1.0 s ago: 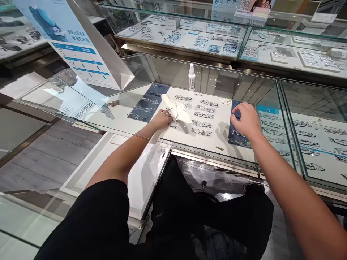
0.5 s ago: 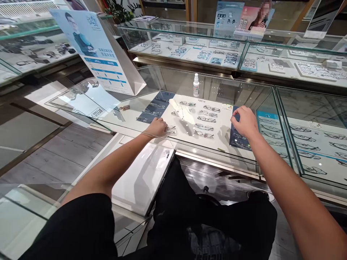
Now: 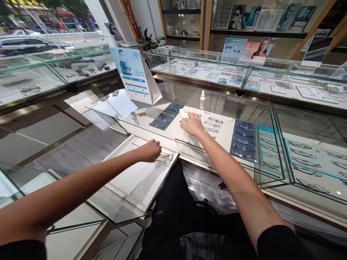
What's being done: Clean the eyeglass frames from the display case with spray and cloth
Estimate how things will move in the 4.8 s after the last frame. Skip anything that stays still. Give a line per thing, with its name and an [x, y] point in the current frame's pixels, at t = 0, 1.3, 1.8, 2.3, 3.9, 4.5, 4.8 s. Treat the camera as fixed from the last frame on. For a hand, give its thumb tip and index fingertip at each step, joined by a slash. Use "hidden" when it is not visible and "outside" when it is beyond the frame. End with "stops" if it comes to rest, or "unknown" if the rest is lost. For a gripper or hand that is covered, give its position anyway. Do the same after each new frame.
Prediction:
cream cleaning cloth: [185, 113] hidden hidden [256, 127] [259, 106] [263, 138] [265, 140]
thin metal-rimmed eyeglasses: [164, 157] [215, 127] [213, 127] stops
left hand: [153, 156]/[154, 158] [208, 129]/[208, 128] [207, 128]/[207, 127] [208, 129]/[207, 125] [270, 111]/[268, 112] [271, 192]/[262, 192] [191, 172]/[181, 173]

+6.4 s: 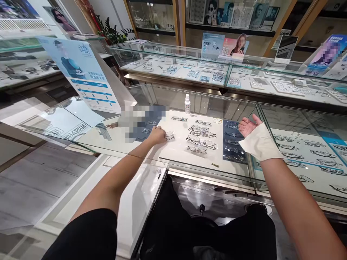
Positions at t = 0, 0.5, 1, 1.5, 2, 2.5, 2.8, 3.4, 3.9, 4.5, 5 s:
thin metal-rimmed eyeglasses: [169, 136] [151, 191] [189, 177] [213, 119] [208, 124] [204, 125] stops
thin silver eyeglasses: [179, 119] [179, 119] [179, 119] [179, 119] [179, 119] [179, 119] [179, 119] [179, 119] [180, 119] [179, 121] [158, 148]
left hand: [165, 141]/[164, 140] [138, 191]/[139, 187] [164, 169]/[163, 159] [204, 121]/[202, 120] [202, 125]/[201, 124] [203, 126]/[201, 128] [188, 207]/[192, 213] [161, 158]/[160, 159] [179, 127]/[180, 122] [178, 125]/[178, 122] [155, 151]/[157, 148]

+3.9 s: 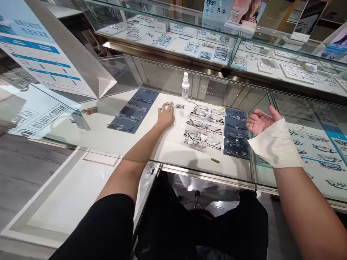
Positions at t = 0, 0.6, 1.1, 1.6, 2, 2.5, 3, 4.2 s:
cream cleaning cloth: [275, 145] [275, 146] [272, 142] [269, 141] [269, 141] [267, 139] [267, 139] hidden
thin silver eyeglasses: [176, 106] [174, 109] [150, 142] [133, 209] [208, 166] [223, 101] [217, 103] [214, 106]
left hand: [174, 116]/[175, 110] [173, 113]/[173, 109] [146, 146]/[148, 141] [130, 212]/[119, 213] [213, 183]/[193, 162] [221, 100]/[212, 105] [216, 103]/[210, 107] [150, 166]/[145, 170]
right hand: [267, 103]/[259, 112] [267, 102]/[258, 112] [263, 103]/[257, 111] [260, 105]/[255, 112] [262, 104]/[257, 112] [257, 101]/[253, 110] [257, 100]/[254, 109] unknown

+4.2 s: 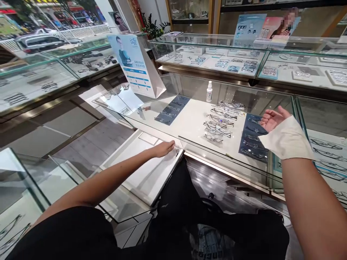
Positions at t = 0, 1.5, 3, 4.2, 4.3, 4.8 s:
bunch of black-rimmed eyeglasses: [166, 116] [165, 118] [187, 117] [182, 116] stops
left hand: [176, 146]/[172, 149] [163, 122]/[164, 122] [182, 117]/[182, 116] [186, 196]/[181, 194] [181, 182]/[174, 181] [168, 121]/[168, 125]

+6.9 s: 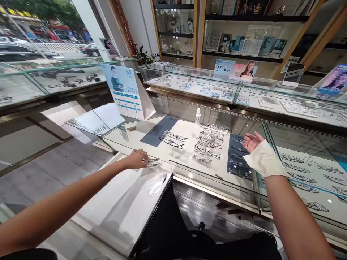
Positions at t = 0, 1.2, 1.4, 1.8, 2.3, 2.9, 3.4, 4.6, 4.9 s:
white display drawer with glass front: [122, 202] [122, 202] [122, 202] [122, 202] [122, 202] [122, 202] [121, 198] [131, 181] [131, 180]
bunch of dark thin-rimmed eyeglasses: [152, 162] [184, 127] [183, 127] stops
left hand: [146, 165]/[145, 164] [180, 128]/[177, 128] [179, 129]/[177, 129] [178, 131]/[176, 131] [175, 128]/[173, 128] [117, 195]/[118, 197] [95, 257]/[94, 226] [129, 201]/[127, 182] [131, 198]/[129, 179]

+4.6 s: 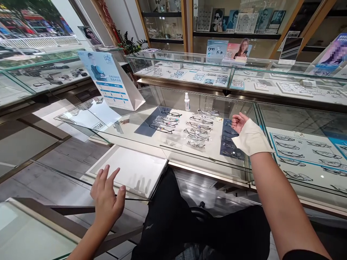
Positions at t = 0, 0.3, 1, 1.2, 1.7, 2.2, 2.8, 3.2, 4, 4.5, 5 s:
white display drawer with glass front: [128, 170] [129, 170] [132, 165] [133, 165] [135, 163] [135, 161] [137, 157] [139, 155] [133, 149] stops
left hand: [122, 185]/[119, 168] [124, 182]/[121, 166] [131, 173]/[128, 158] [135, 168]/[132, 154] [143, 160]/[134, 147] [147, 156]/[132, 141] [141, 137]/[131, 146] [149, 136]/[141, 145] [148, 138]/[142, 138] [161, 131]/[161, 127] [163, 122]/[165, 123]

